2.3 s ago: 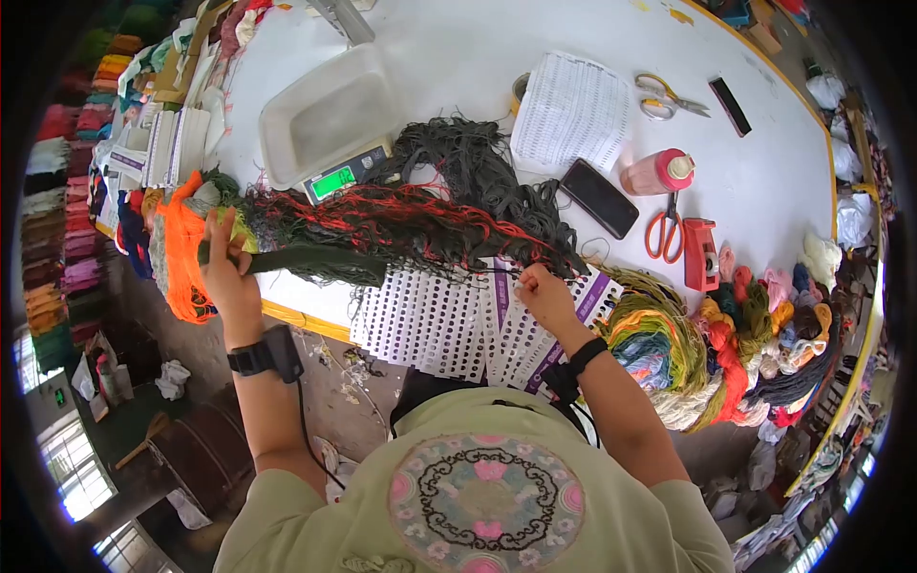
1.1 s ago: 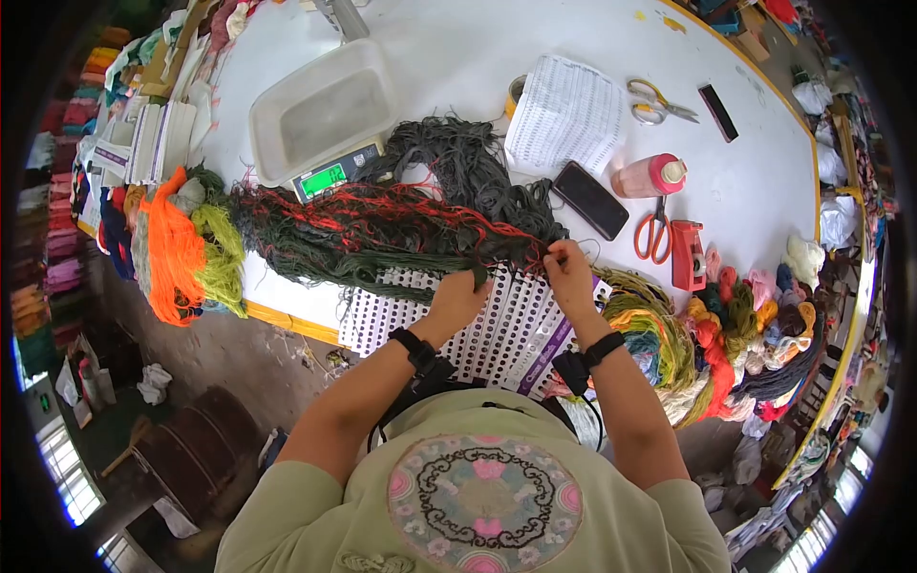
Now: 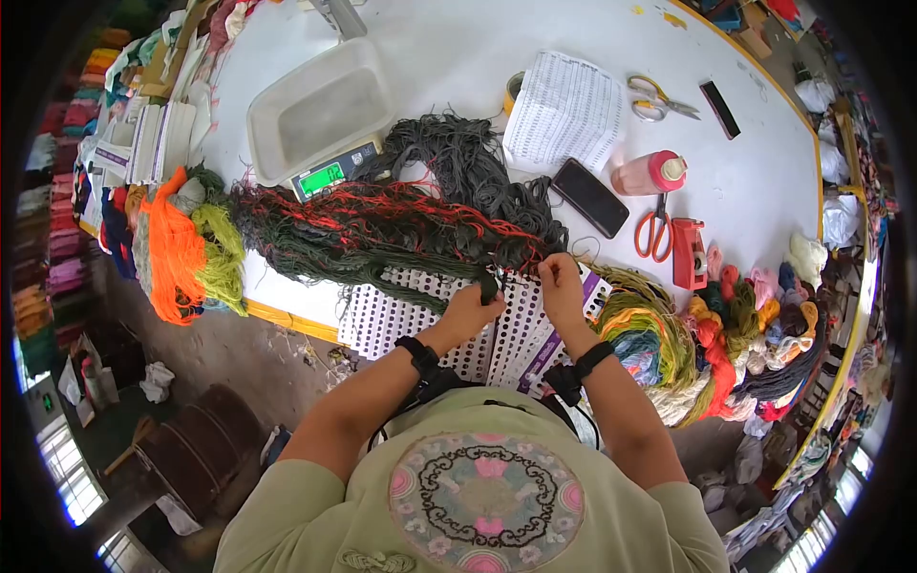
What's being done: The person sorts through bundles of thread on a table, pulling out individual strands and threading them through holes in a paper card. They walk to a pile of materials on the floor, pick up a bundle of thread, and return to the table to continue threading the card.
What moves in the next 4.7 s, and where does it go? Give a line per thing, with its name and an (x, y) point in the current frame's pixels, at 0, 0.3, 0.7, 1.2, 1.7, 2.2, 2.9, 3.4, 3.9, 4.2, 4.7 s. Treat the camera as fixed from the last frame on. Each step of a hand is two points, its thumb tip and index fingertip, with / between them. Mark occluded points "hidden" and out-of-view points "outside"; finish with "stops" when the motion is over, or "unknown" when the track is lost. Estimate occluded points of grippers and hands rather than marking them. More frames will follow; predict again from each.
dark green thread skein: (401, 262) (402, 261) (402, 262) (404, 262) (404, 262) (401, 261) (351, 275) (358, 271) (356, 271) stops
left hand: (503, 304)/(499, 303) (503, 305)/(499, 303) (500, 303)/(495, 303) (500, 300)/(495, 302) (500, 300)/(495, 303) (500, 300)/(495, 303) (411, 324)/(414, 330) (393, 329)/(394, 334) (382, 335)/(385, 339) (379, 340)/(380, 345) (371, 340)/(374, 344)
right hand: (539, 267)/(544, 266) (521, 284)/(525, 280) (541, 272)/(545, 271) (538, 307)/(543, 303) (541, 298)/(543, 292) (539, 296)/(556, 263) (549, 336)/(557, 320) (536, 355)/(545, 339) (536, 345)/(542, 336) stops

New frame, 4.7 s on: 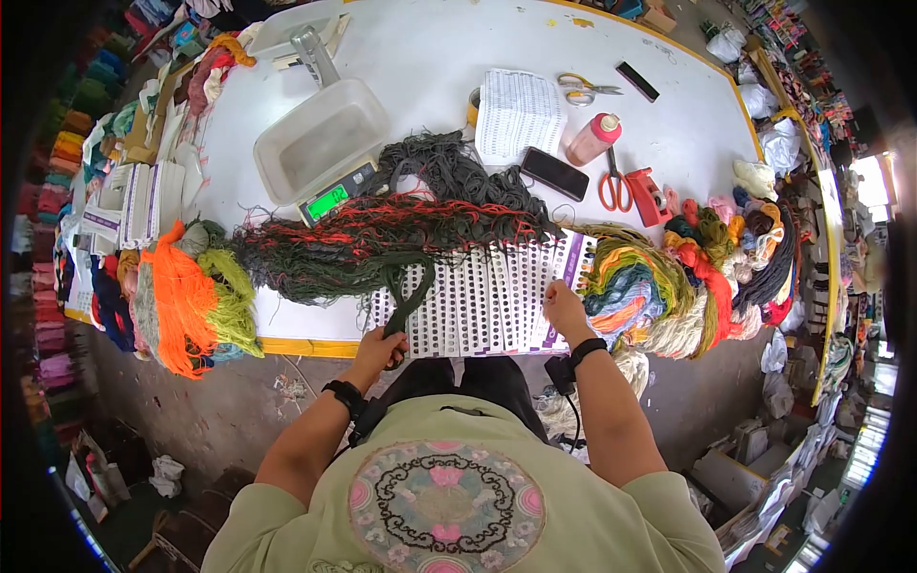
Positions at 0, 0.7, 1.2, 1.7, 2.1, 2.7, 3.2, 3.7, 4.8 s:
right hand: (547, 301)/(550, 295) (546, 300)/(549, 296) (508, 307)/(548, 287) (498, 323)/(542, 292) (505, 323)/(539, 292) stops

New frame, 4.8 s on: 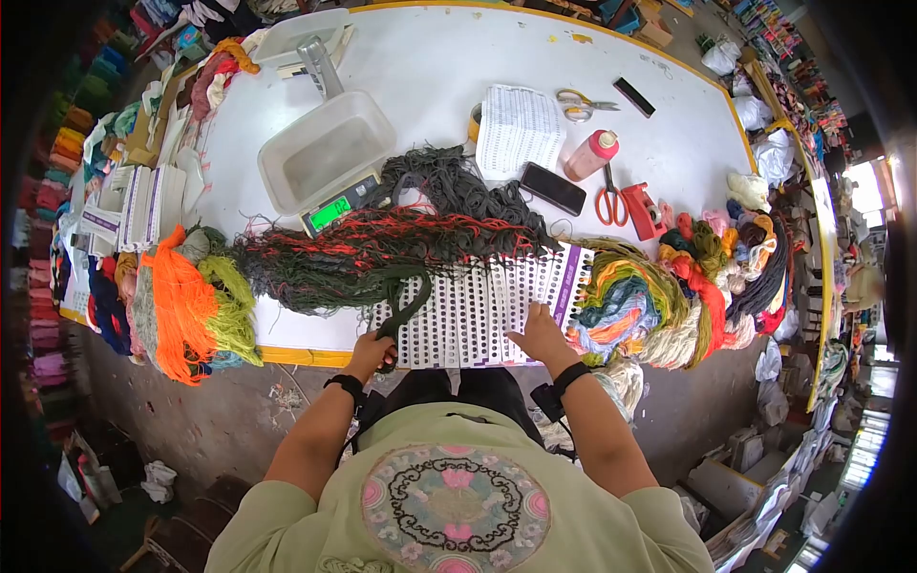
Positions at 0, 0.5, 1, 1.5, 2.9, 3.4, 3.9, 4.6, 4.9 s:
dark green thread skein: (367, 279) (366, 279) (366, 280) (366, 279) (370, 281) (378, 279) (413, 257) (404, 272) (404, 275)
left hand: (390, 340)/(393, 345) (390, 339)/(393, 345) (390, 339)/(393, 344) (390, 339)/(393, 344) (387, 339)/(388, 345) (365, 312)/(370, 316) (425, 274)/(435, 274) (485, 305)/(491, 310) (487, 305)/(492, 311)

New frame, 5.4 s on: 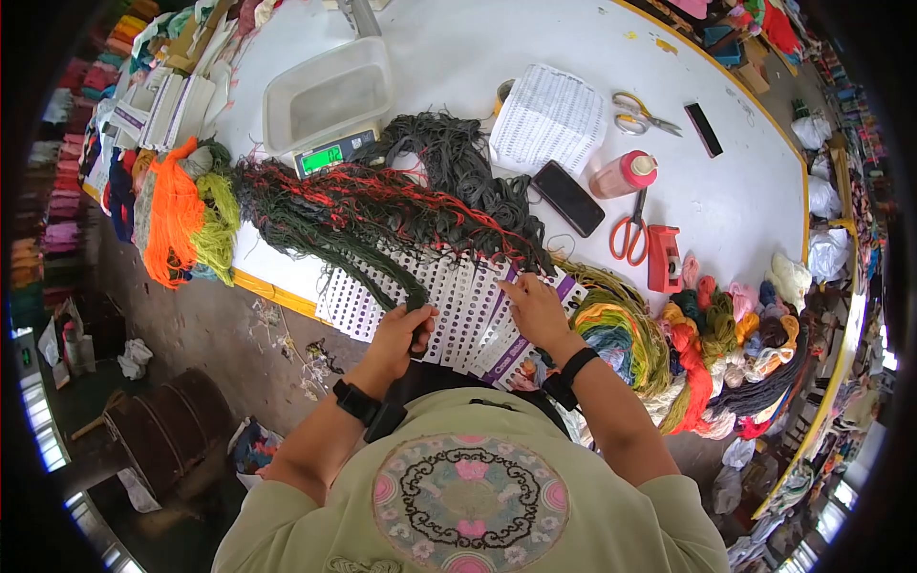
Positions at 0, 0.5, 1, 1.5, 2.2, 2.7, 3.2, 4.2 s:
left hand: (427, 307)/(433, 315) (429, 301)/(436, 308) (438, 296)/(443, 304) (440, 296)/(446, 304) (446, 294)/(445, 302) (445, 293)/(442, 302) (444, 293)/(442, 301) (411, 299)/(427, 305)
right hand: (518, 307)/(504, 285) (518, 305)/(502, 284) (518, 303)/(502, 282) (518, 303)/(504, 282) (515, 304)/(502, 281) (513, 301)/(503, 278) (511, 301)/(503, 277) (464, 343)/(463, 327)

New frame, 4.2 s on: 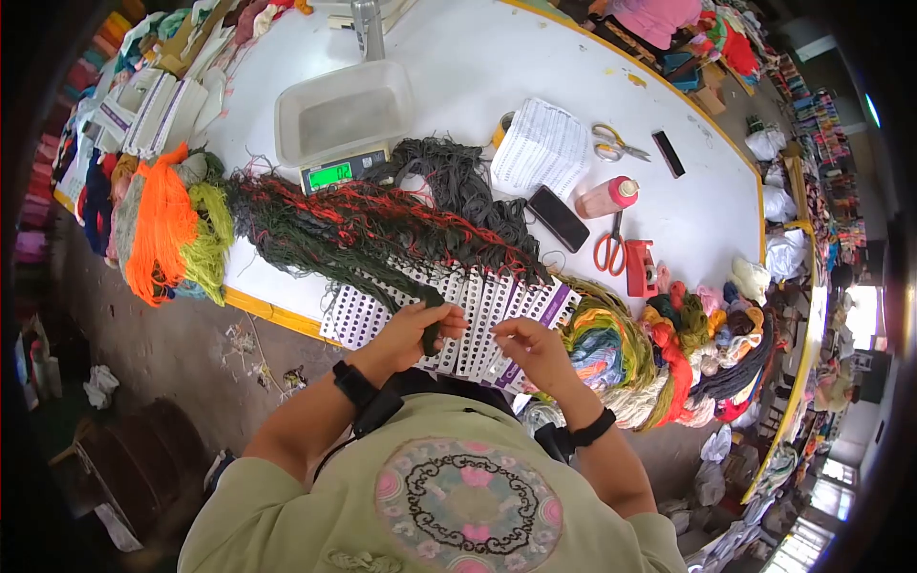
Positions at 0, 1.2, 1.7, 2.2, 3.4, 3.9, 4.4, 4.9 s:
dark green thread skein: (365, 269) (309, 312) (309, 318) (317, 306) (388, 284) (406, 286) (358, 268) (303, 252)
left hand: (445, 306)/(458, 313) (380, 356)/(412, 339) (380, 356)/(413, 346) (376, 329)/(403, 337) (488, 342)/(496, 330) (503, 328)/(511, 328) (367, 262)/(383, 265) (303, 233)/(319, 227)
right hand: (501, 343)/(498, 329) (393, 371)/(396, 363) (395, 377)/(398, 375) (428, 397)/(426, 392) (511, 360)/(510, 358) (536, 361)/(533, 362) (656, 399)/(652, 403) (677, 418)/(672, 418)

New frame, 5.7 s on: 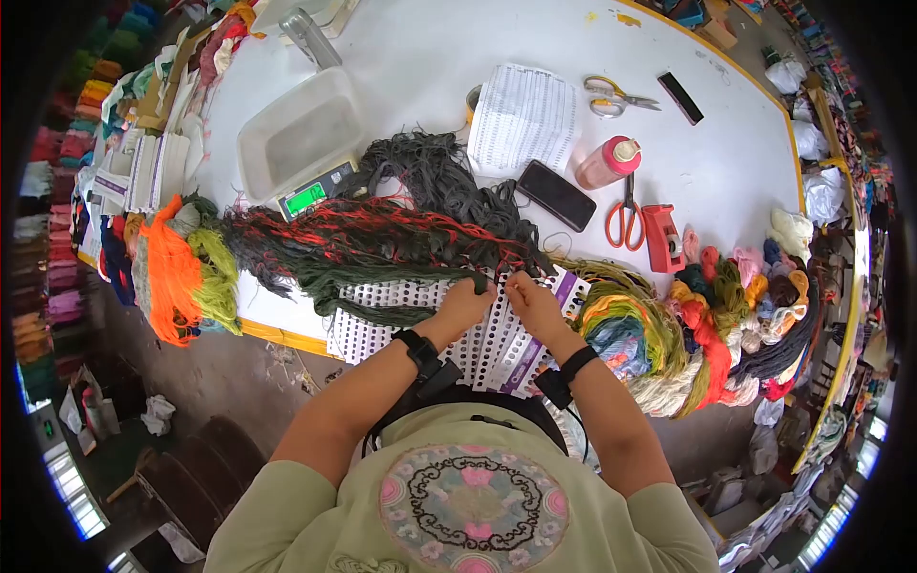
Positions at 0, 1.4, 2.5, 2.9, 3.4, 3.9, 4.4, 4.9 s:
left hand: (496, 290)/(494, 297) (499, 287)/(495, 296) (487, 277)/(486, 274) (492, 286)/(491, 279) (498, 293)/(496, 285) (488, 272)/(495, 275) (502, 284)/(500, 286) (494, 282)/(492, 287)

